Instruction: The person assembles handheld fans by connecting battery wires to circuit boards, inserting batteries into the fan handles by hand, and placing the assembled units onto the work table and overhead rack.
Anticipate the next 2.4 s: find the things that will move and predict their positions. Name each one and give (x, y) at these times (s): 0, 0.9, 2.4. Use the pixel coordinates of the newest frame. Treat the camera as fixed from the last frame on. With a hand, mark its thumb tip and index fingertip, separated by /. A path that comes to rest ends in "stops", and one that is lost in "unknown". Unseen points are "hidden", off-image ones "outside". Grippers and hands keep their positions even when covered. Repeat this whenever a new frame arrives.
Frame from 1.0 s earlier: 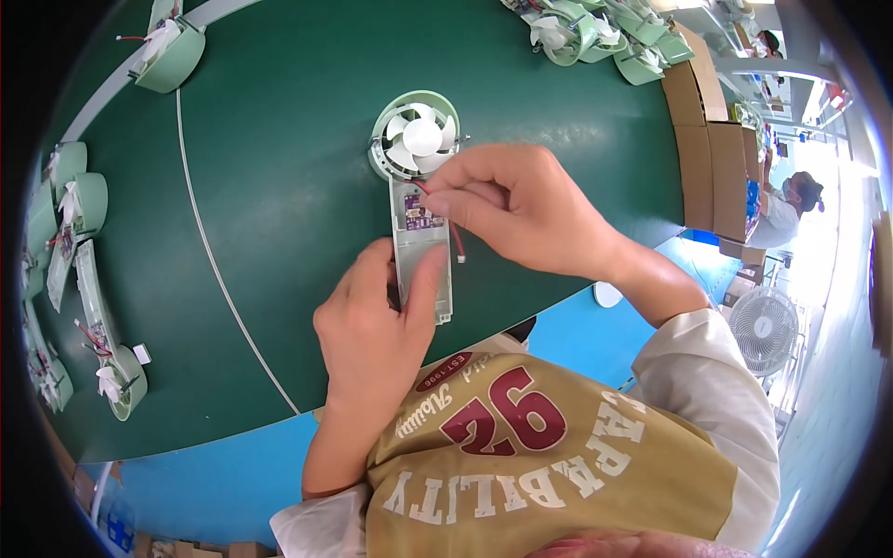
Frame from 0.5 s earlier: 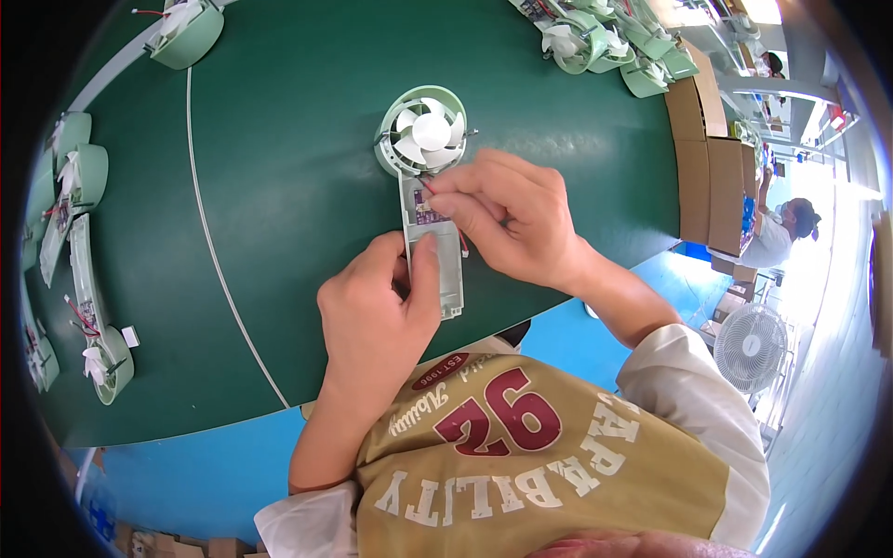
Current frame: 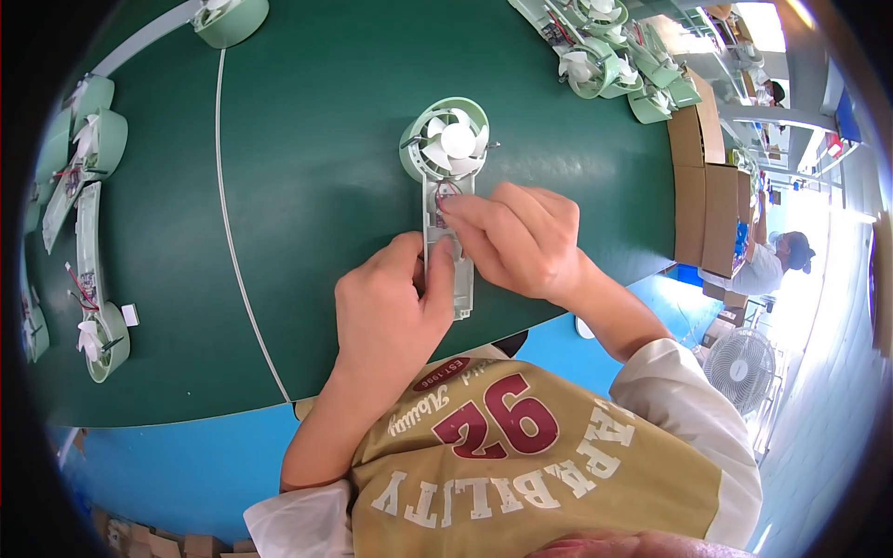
mint green handheld fan with open handle: (448, 198) (459, 210) (451, 222)
left hand: (442, 249)/(426, 265) (434, 231)/(403, 243) unknown
right hand: (459, 209)/(459, 206) (471, 228)/(466, 204) unknown

